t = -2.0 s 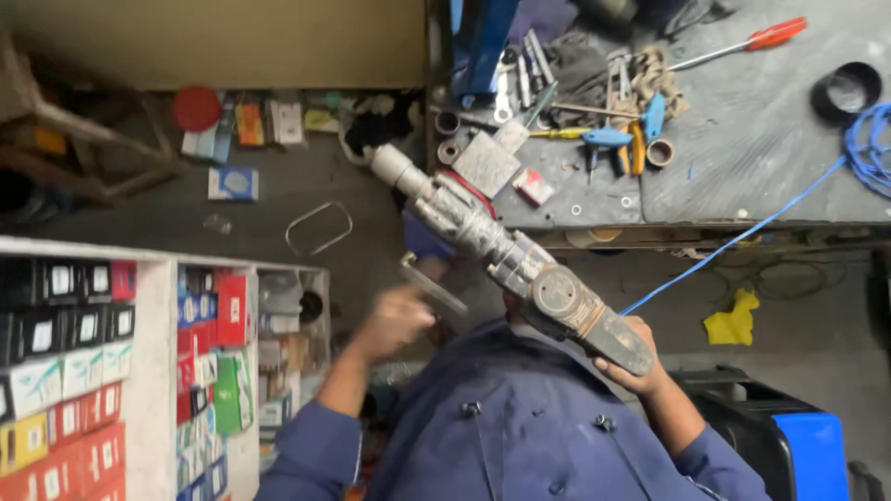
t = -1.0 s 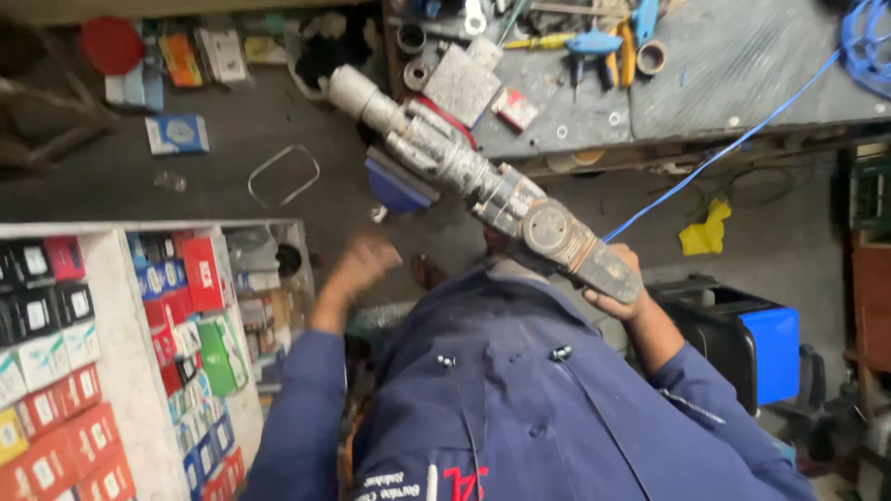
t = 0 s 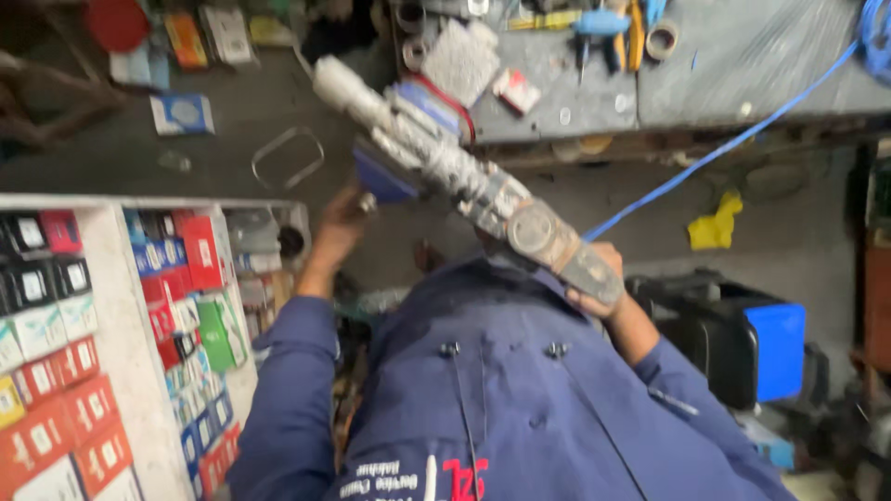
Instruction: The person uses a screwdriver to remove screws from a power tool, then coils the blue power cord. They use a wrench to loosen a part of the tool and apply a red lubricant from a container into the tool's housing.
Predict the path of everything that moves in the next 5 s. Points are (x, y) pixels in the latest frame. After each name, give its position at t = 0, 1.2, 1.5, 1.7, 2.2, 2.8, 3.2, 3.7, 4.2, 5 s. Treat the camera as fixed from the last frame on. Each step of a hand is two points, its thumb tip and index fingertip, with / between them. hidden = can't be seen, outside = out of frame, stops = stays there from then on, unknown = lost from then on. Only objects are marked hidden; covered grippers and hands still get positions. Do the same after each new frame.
grey rotary hammer drill: (476, 192) (456, 188) (462, 189) (458, 191) (460, 191) (452, 194) (452, 176) (467, 182) (502, 174) (502, 174)
metal vise handle: (365, 203) (358, 212) (383, 250) (398, 226) (343, 187) (311, 173) (365, 157) stops
round metal housing cap: (530, 230) (501, 221) (507, 225) (506, 223) (504, 220) (509, 220) hidden hidden hidden hidden
left hand: (375, 219)/(368, 183) (318, 194)/(337, 181) (356, 261)/(381, 230) (424, 254)/(439, 234) (291, 126)/(336, 147) (305, 127)/(306, 134) (534, 224)/(540, 203) (596, 169)/(569, 159) (850, 181)/(835, 176) outside
right hand: (567, 292)/(559, 269) (540, 286)/(534, 262) (539, 287)/(536, 256) (542, 287)/(536, 260) (545, 285)/(541, 258) (546, 285)/(546, 264) (556, 297)/(554, 260) (739, 294)/(735, 277) (876, 234)/outside outside

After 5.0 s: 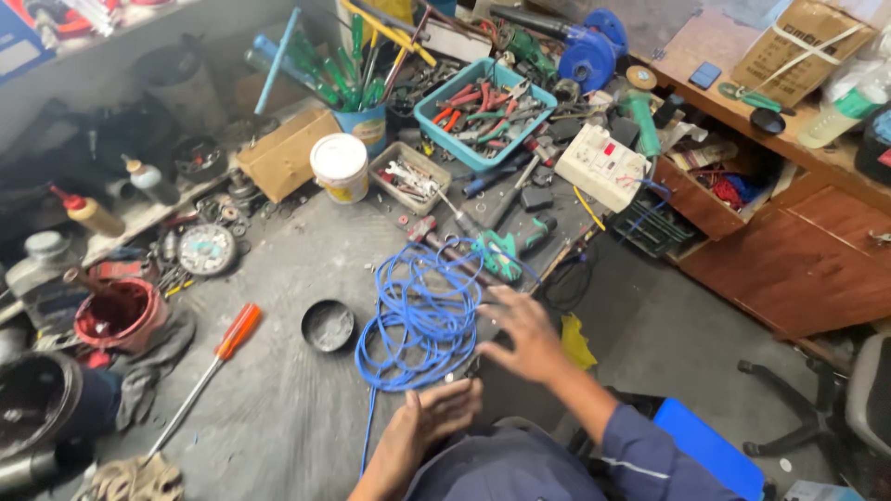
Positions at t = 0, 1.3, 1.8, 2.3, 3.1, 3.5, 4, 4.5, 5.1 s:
left hand: (407, 393)/(460, 386) (465, 391)/(457, 382) outside outside outside outside outside outside outside

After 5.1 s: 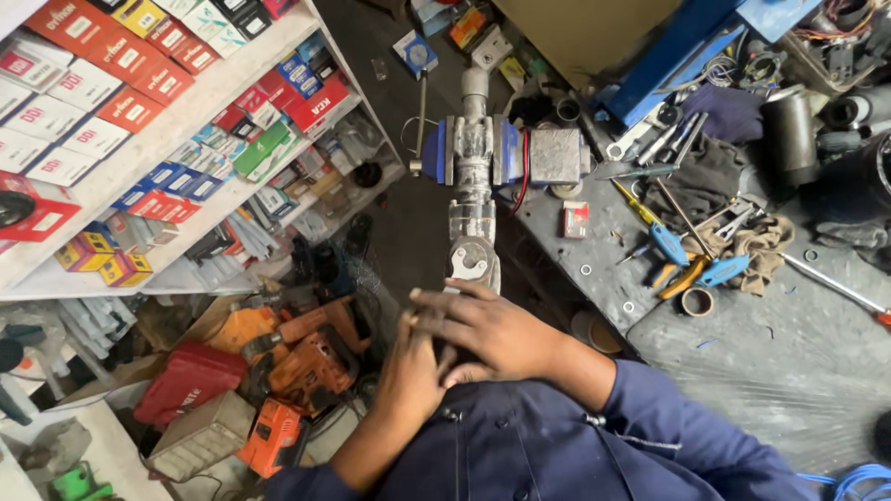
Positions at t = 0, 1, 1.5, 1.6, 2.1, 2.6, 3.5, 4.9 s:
flat silver pin wrench: (461, 276) (481, 247) (419, 289) (431, 298) (488, 220) (426, 302) (409, 281) (439, 302)
left hand: (451, 349)/(429, 312) (552, 202)/(553, 193) (379, 328)/(382, 324) (404, 361)/(408, 335) (536, 188)/(520, 189) (384, 347)/(394, 348) (378, 309)/(374, 288) (436, 306)/(445, 319)
right hand: (447, 394)/(413, 329) (573, 382)/(611, 342) (523, 359)/(539, 336) (522, 359)/(535, 335) (559, 403)/(584, 381) (431, 360)/(483, 299) (429, 362)/(475, 297) (495, 351)/(500, 316)

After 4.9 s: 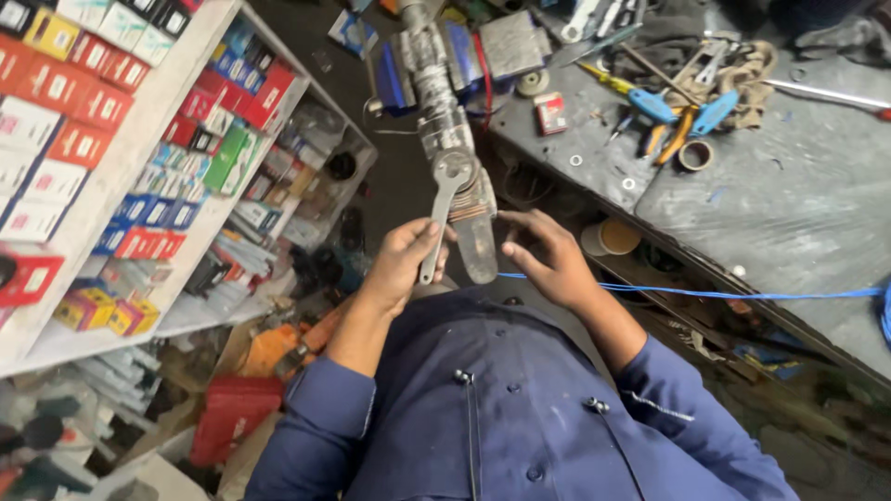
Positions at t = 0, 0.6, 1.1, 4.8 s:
flat silver pin wrench: (439, 223) (415, 178) (479, 210) (729, 226)
round metal housing cap: (454, 170) (459, 177) (536, 222) (751, 177)
left hand: (436, 227)/(450, 240) (393, 174)/(403, 131) (421, 182)/(445, 144) (413, 191)/(450, 180)
right hand: (507, 250)/(503, 215) (490, 222)/(499, 189) (454, 232)/(470, 208) (753, 295)/outside

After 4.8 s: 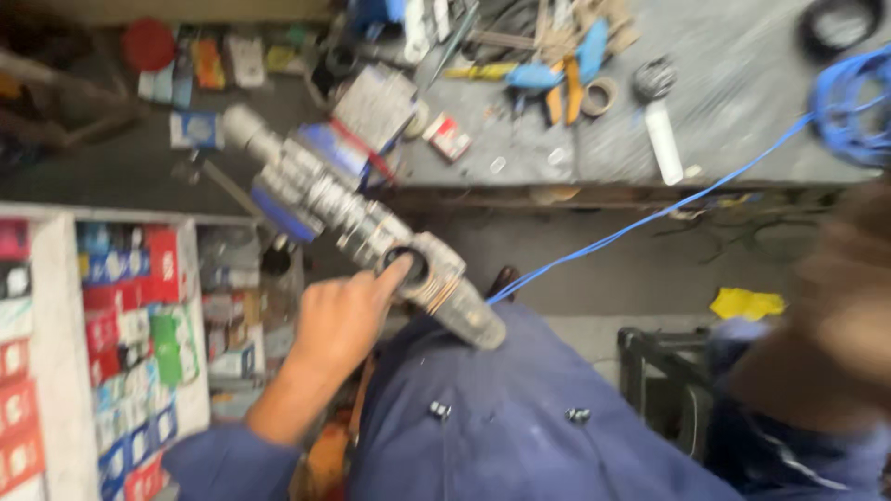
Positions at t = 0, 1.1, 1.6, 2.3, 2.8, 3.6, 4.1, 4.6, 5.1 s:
red grease tub: hidden outside (625, 218) (570, 303) (529, 284) (557, 249) (563, 262) (543, 294) (541, 310)
grease applicator stick: hidden outside (575, 200) (495, 315) (476, 325) (395, 281) (390, 300) (339, 344) (487, 336)
left hand: (379, 288)/(405, 255) (423, 305)/(404, 274) (553, 347)/(481, 250) (475, 336)/(483, 305) (456, 353)/(480, 315) (373, 313)/(357, 288) (362, 336)/(370, 316) (313, 377)/(311, 353) (475, 361)/(479, 314)
right hand: (786, 268)/outside outside (581, 234)/(697, 169) (529, 321)/(599, 267) (513, 281)/(550, 271) (508, 272)/(579, 227) (512, 290)/(581, 241) (499, 313)/(576, 259) (499, 308)/(580, 298)

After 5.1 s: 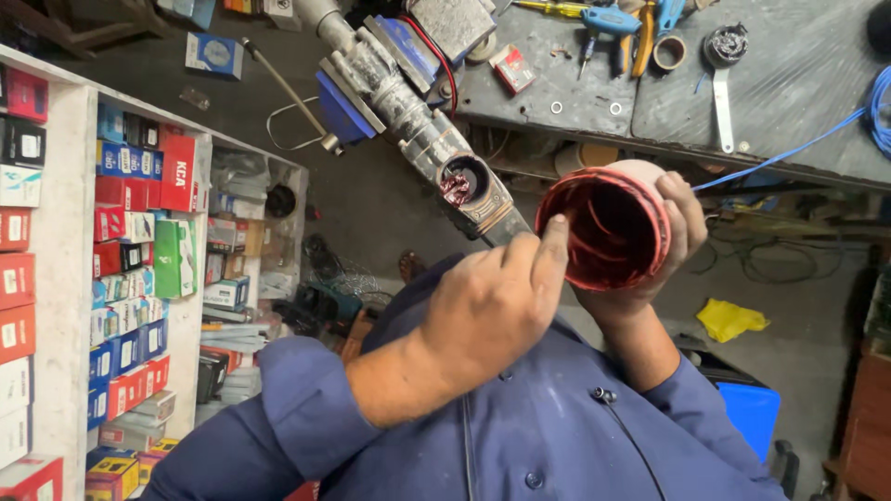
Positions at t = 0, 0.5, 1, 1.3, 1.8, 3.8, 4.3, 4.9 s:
red grease tub: (610, 227) (609, 229) (587, 206) (606, 207) (598, 219) hidden hidden hidden
grease applicator stick: (568, 230) (572, 256) (528, 235) (420, 198) (411, 202) hidden hidden hidden
left hand: (543, 261)/(561, 209) (565, 267)/(569, 243) (466, 254)/(494, 234) (391, 240)/(390, 202) (351, 230)/(371, 209) (513, 222)/(443, 176) (541, 215)/(446, 163) (526, 263)/(462, 155)
right hand: (557, 229)/(664, 209) (562, 242)/(647, 227) (537, 225)/(642, 182) (552, 229)/(640, 174) (544, 245)/(624, 181) unknown

